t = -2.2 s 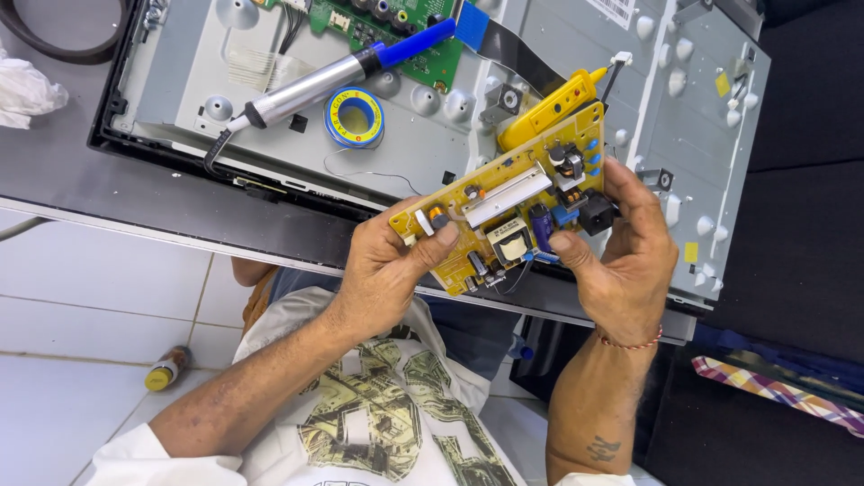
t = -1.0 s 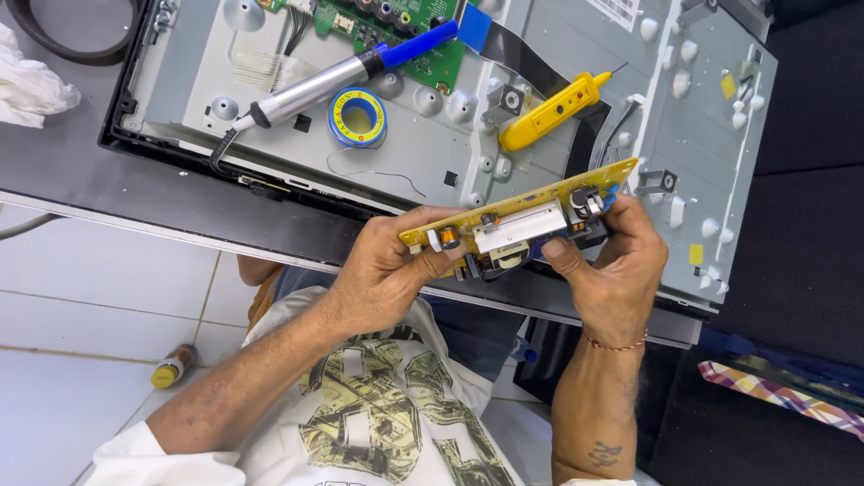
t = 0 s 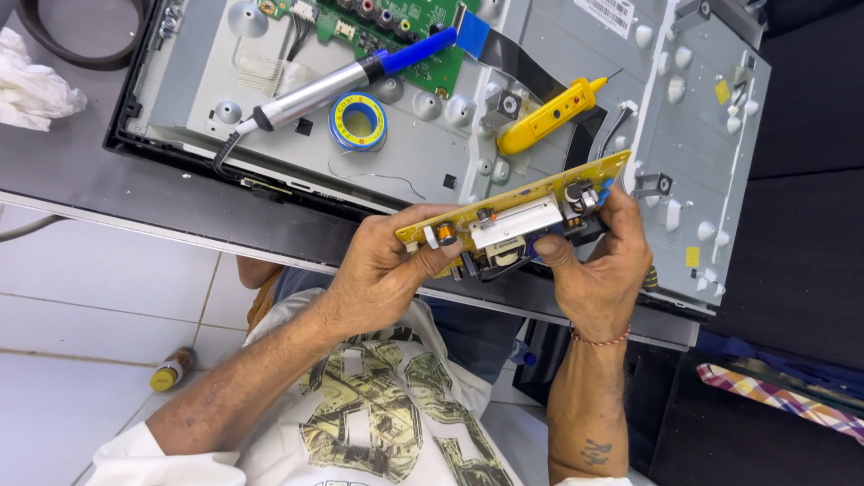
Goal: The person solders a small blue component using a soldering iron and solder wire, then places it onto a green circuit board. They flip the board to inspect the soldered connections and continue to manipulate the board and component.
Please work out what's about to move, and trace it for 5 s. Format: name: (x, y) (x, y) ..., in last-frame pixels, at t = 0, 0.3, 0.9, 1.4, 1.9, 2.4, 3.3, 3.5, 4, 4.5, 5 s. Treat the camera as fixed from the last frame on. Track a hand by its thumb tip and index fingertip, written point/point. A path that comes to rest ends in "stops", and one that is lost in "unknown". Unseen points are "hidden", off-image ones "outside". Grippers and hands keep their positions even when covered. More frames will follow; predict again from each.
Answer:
yellow and green circuit board: (517, 219) (517, 216) (519, 219) (528, 211) (529, 214) (547, 201) (597, 198) (595, 197) (544, 191) (447, 181) (435, 195)
left hand: (458, 240)/(478, 216) (457, 234)/(477, 208) (457, 237)/(479, 215) (473, 214)/(483, 196) (476, 210)/(482, 197) (497, 193)/(461, 91) (575, 302)/(588, 250) (569, 311)/(570, 246) (536, 331)/(486, 228) (416, 276)/(419, 286) (407, 259)/(405, 234)
right hand: (536, 242)/(590, 177) (540, 239)/(593, 174) (534, 243)/(584, 196) (553, 275)/(628, 170) (551, 276)/(619, 169) (617, 250)/(624, 190) (588, 299)/(645, 256) (572, 308)/(639, 275) (477, 338)/(540, 301) (426, 323)/(447, 297) (467, 365)/(501, 348)

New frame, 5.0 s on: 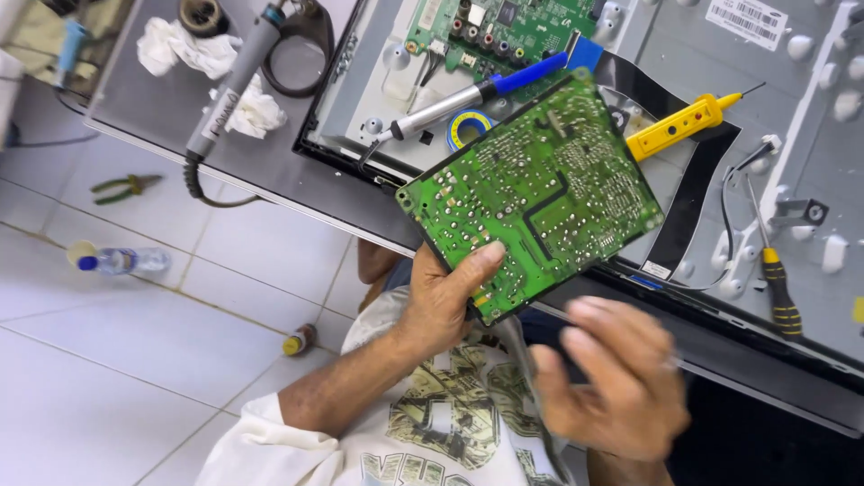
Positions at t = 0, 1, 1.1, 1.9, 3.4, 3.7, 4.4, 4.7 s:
yellow and green circuit board: (531, 197) (533, 239) (533, 240) (547, 242) (561, 243) (567, 243) (631, 200) (739, 103)
left hand: (498, 252)/(500, 231) (507, 258)/(526, 255) (510, 261)/(519, 264) (523, 286)/(527, 274) (535, 287)/(547, 263) (539, 287)/(549, 263) (578, 245)/(557, 244) (664, 127)/(640, 106)
right hand: (541, 350)/(576, 338) (535, 256)/(521, 226) (533, 258)/(521, 230) (536, 235)/(545, 251) (545, 254)/(553, 256) (555, 260)/(564, 262) (767, 299)/(800, 284) (824, 294)/outside

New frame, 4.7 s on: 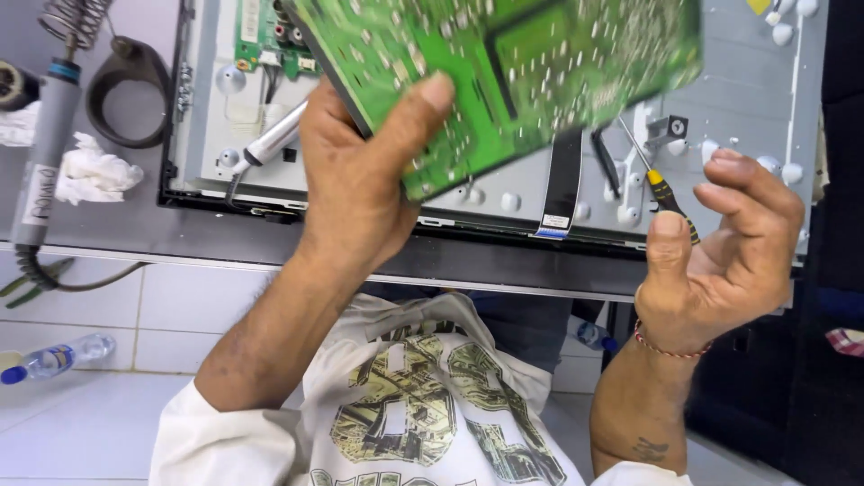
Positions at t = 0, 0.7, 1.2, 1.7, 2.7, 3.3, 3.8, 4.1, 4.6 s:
yellow and green circuit board: (506, 54) (480, 63) (486, 74) (454, 98) (492, 81) (491, 79) (490, 77) (487, 78) (488, 89)
left hand: (443, 96)/(425, 78) (454, 96)/(441, 77) (451, 102)/(448, 62) (395, 145)/(383, 107) (447, 109)/(446, 73) (449, 105)/(442, 64) (445, 101)/(437, 70) (448, 108)/(437, 71) (444, 120)/(438, 88)
right hand: (666, 211)/(701, 193) (537, 199)/(558, 175) (522, 205)/(542, 184) (671, 159)/(680, 146) (578, 79)/(568, 60) (532, 156)/(572, 96) (536, 156)/(572, 94) (538, 155)/(571, 93) (535, 162)/(568, 104)

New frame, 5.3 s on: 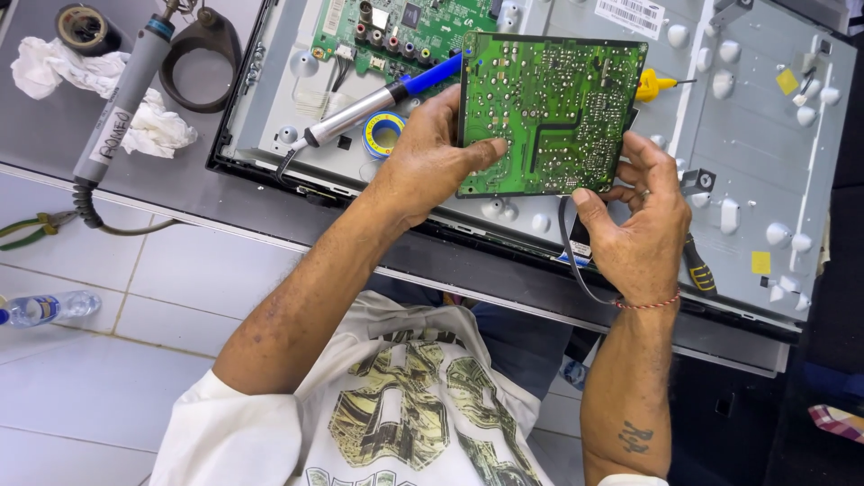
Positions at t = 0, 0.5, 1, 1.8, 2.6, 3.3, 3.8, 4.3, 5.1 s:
yellow and green circuit board: (548, 117) (540, 128) (543, 143) (540, 194) (533, 195) (531, 192) (523, 190) stops
left hand: (507, 143)/(509, 107) (502, 150)/(506, 114) (509, 167)/(513, 140) (503, 223)/(509, 175) (499, 214)/(449, 110) (491, 215)/(497, 171) (489, 213)/(496, 179) (490, 219)/(501, 179) (485, 213)/(487, 181)
right hand: (578, 190)/(628, 138) (573, 201)/(614, 149) (581, 214)/(611, 164) (576, 266)/(608, 218) (575, 265)/(601, 215) (515, 227)/(527, 179) (510, 224)/(513, 179) (511, 226)/(517, 180) (487, 249)/(504, 182)

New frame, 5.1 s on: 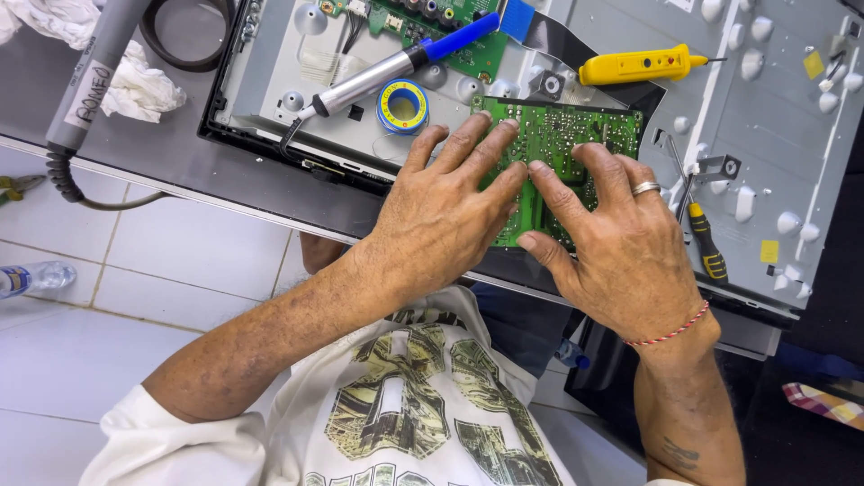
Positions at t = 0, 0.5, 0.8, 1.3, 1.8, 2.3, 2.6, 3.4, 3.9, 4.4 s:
yellow and green circuit board: (555, 174) (543, 174) (542, 174) (542, 173) (543, 172) (546, 173) (548, 175) (558, 176) (574, 172) (604, 161)
left hand: (513, 198)/(518, 163) (510, 203)/(504, 170) (504, 196)/(501, 173) (500, 194)/(508, 168) (502, 189)/(511, 165) (404, 240)/(407, 228) (473, 270)/(499, 230) (499, 264)/(516, 179) (524, 211)/(553, 163) (593, 184)/(601, 155)
right hand: (519, 238)/(537, 165) (550, 169)/(542, 179) (549, 160)/(552, 180) (553, 169)/(527, 165) (543, 179)/(533, 168) (524, 234)/(532, 165) (525, 224)/(535, 165) (540, 214)/(548, 165) (558, 212)/(573, 157) (585, 217)/(615, 151)

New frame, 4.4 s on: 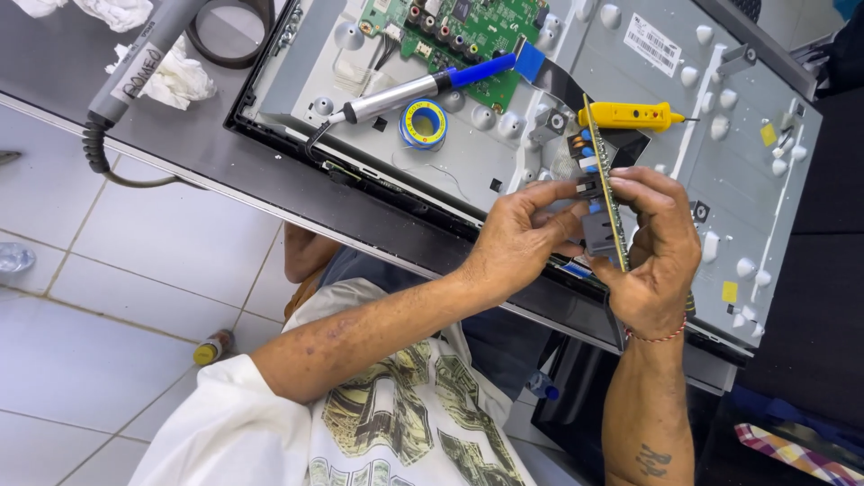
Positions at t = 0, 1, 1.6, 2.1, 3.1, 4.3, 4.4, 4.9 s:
yellow and green circuit board: (601, 192) (600, 200) (675, 193) (678, 193) (657, 200) (578, 207) (578, 207) (583, 212)
left hand: (589, 211)/(597, 187) (583, 214)/(583, 196) (647, 239)/(646, 189) (651, 246)/(642, 189) (625, 242)/(630, 198) (566, 223)/(564, 206) (553, 230)/(555, 209) (561, 248)/(559, 216)
right hand: (581, 239)/(612, 183) (583, 236)/(616, 190) (637, 254)/(671, 213) (651, 248)/(699, 211) (614, 246)/(684, 215) (554, 223)/(580, 189) (557, 222)/(581, 190) (543, 228)/(606, 195)

